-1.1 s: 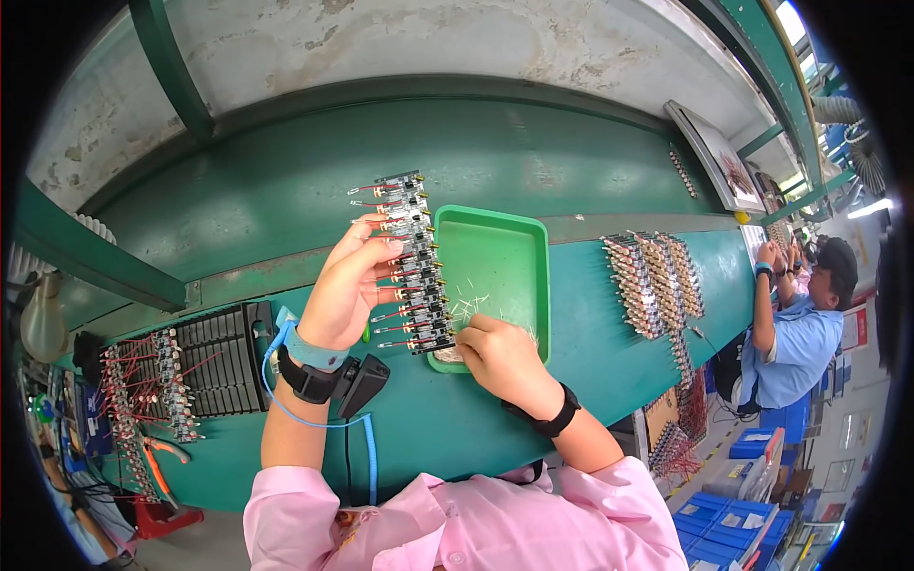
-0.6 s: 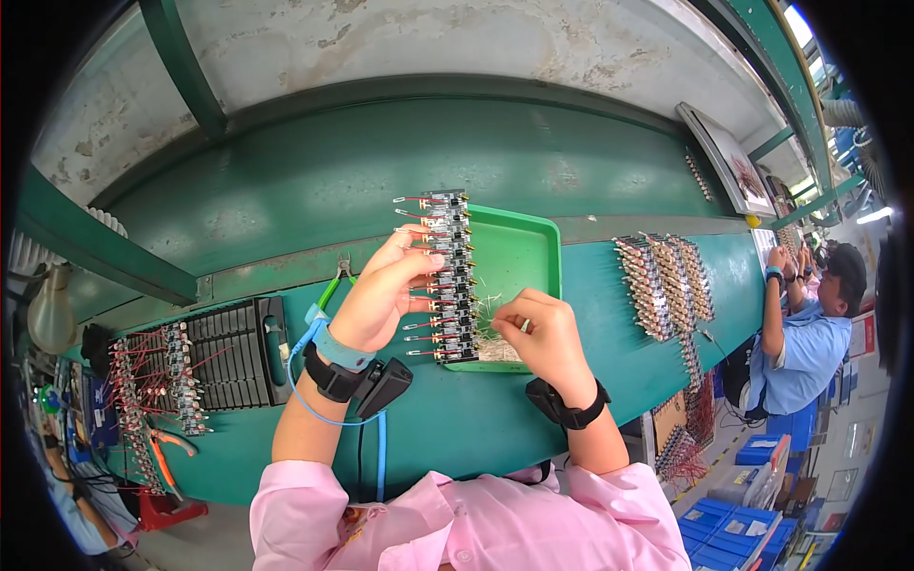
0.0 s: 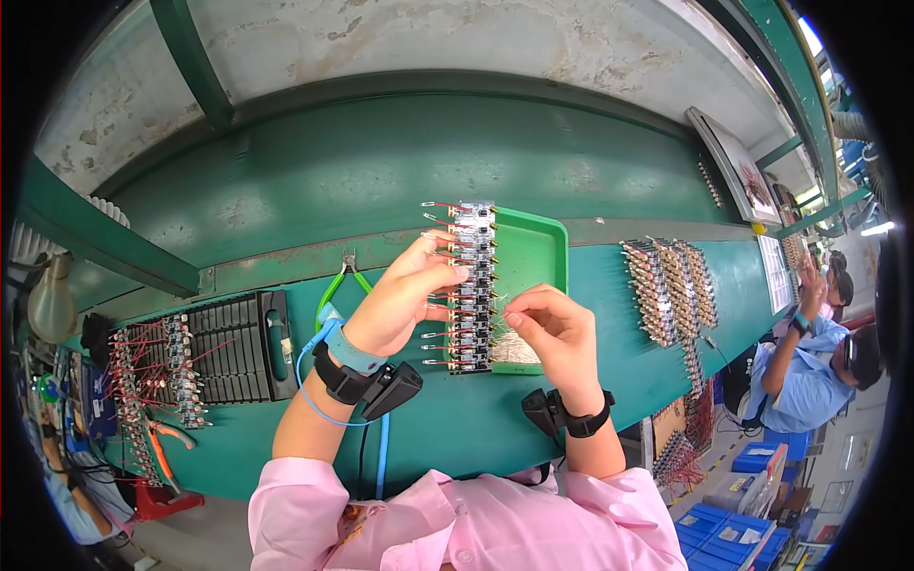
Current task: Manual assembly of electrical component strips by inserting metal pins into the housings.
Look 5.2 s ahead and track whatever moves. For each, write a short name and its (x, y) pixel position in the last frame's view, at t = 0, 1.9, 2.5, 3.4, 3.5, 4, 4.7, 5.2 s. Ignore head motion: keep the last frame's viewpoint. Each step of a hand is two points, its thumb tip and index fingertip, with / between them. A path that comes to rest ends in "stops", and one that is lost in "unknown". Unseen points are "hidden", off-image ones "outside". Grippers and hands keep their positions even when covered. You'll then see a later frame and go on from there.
black strip of electrical components with red wires: (471, 287) (486, 326) (486, 336) stops
left hand: (463, 265)/(467, 246) (486, 312)/(496, 288) (485, 323)/(497, 301) stops
right hand: (512, 316)/(509, 308) (550, 283)/(556, 277) (556, 285)/(558, 280) (541, 307)/(541, 294) (542, 308)/(541, 294) (545, 306)/(545, 294) (550, 308)/(553, 301) (548, 298)/(555, 288)

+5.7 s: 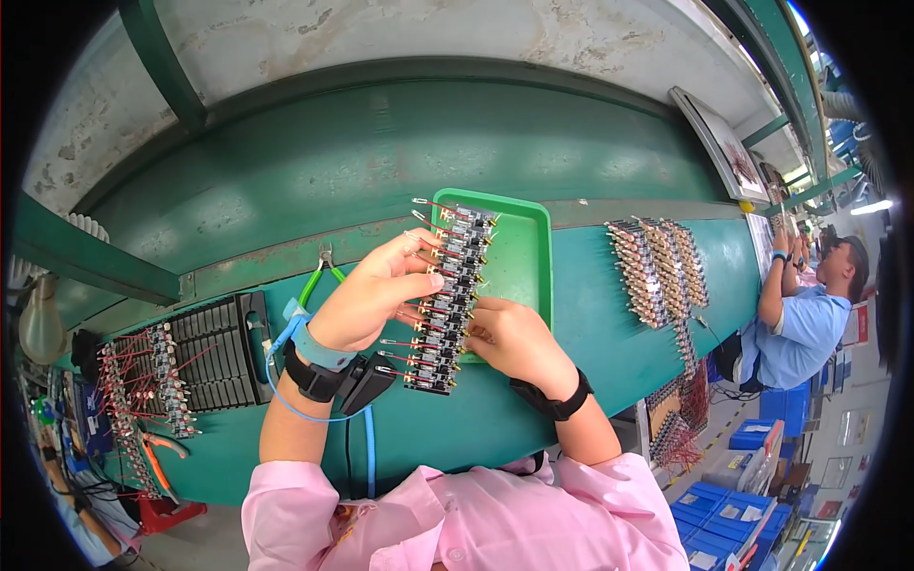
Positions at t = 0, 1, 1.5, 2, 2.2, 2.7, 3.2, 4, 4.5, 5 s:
black strip of electrical components with red wires: (450, 300) (472, 318) (472, 318) (472, 318) (472, 318) (477, 322) (457, 291) (464, 301) stops
left hand: (443, 277)/(452, 249) (466, 299)/(474, 272) (470, 298)/(476, 274) (469, 300)/(478, 270) (469, 298)/(478, 272) (475, 303)/(484, 280) (448, 268)/(454, 243) (459, 281)/(462, 251) (468, 287)/(467, 258) (469, 288)/(470, 259)
right hand: (475, 341)/(475, 329) (536, 282)/(541, 274) (524, 299)/(529, 291) (520, 301)/(526, 295) (526, 298)/(529, 291) (532, 293)/(535, 285) (501, 336)/(497, 325) (507, 313)/(505, 307) (515, 298)/(515, 294) (520, 296)/(522, 295)

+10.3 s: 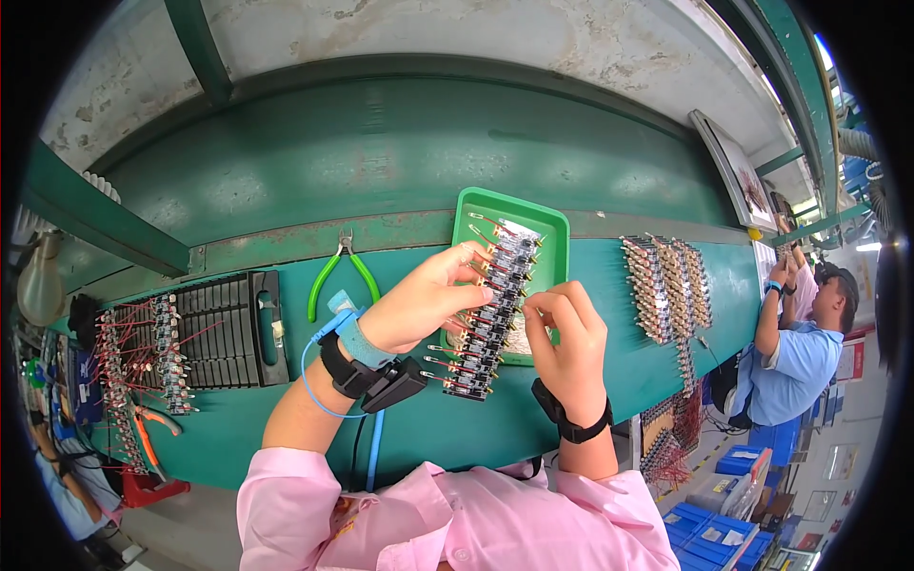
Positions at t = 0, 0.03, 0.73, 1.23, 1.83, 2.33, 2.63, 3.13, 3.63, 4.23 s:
black strip of electrical components with red wires: (491, 310) (492, 310) (490, 300) (490, 301) (491, 301) (491, 301) (491, 301) (494, 306) (479, 289) (476, 284)
left hand: (492, 291)/(498, 264) (493, 291)/(500, 264) (484, 277)/(491, 256) (485, 279)/(494, 258) (488, 281)/(494, 261) (486, 280)/(491, 259) (488, 279)/(492, 256) (494, 281)/(495, 254) (476, 270)/(481, 244) (472, 265)/(475, 240)
right hand: (535, 308)/(537, 305) (535, 308)/(538, 305) (526, 323)/(526, 317) (526, 323)/(527, 319) (525, 326)/(527, 320) (528, 324)/(530, 318) (524, 327)/(530, 322) (529, 318)/(531, 312) (525, 320)/(527, 310) (516, 327)/(513, 322)

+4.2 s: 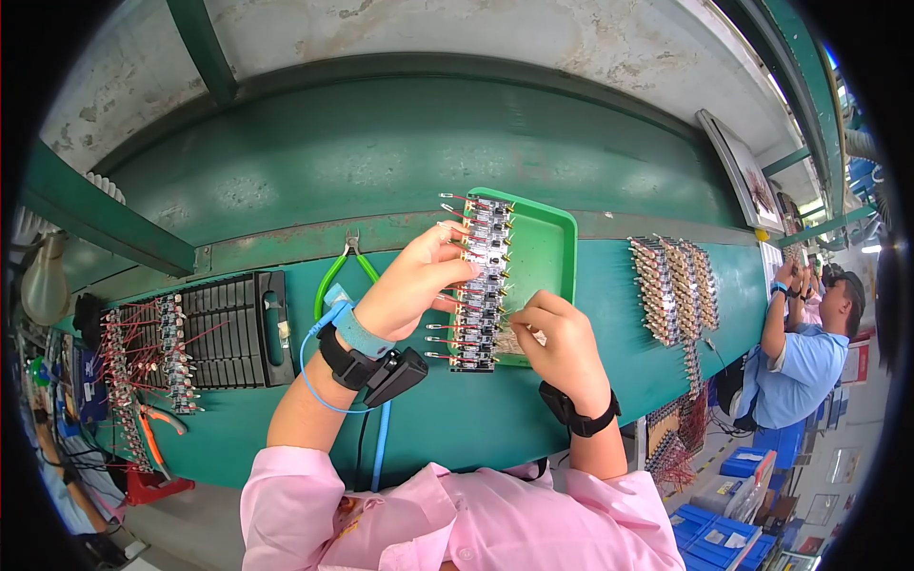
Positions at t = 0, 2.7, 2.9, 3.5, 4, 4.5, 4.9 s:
black strip of electrical components with red wires: (483, 285) hidden (494, 292) stops

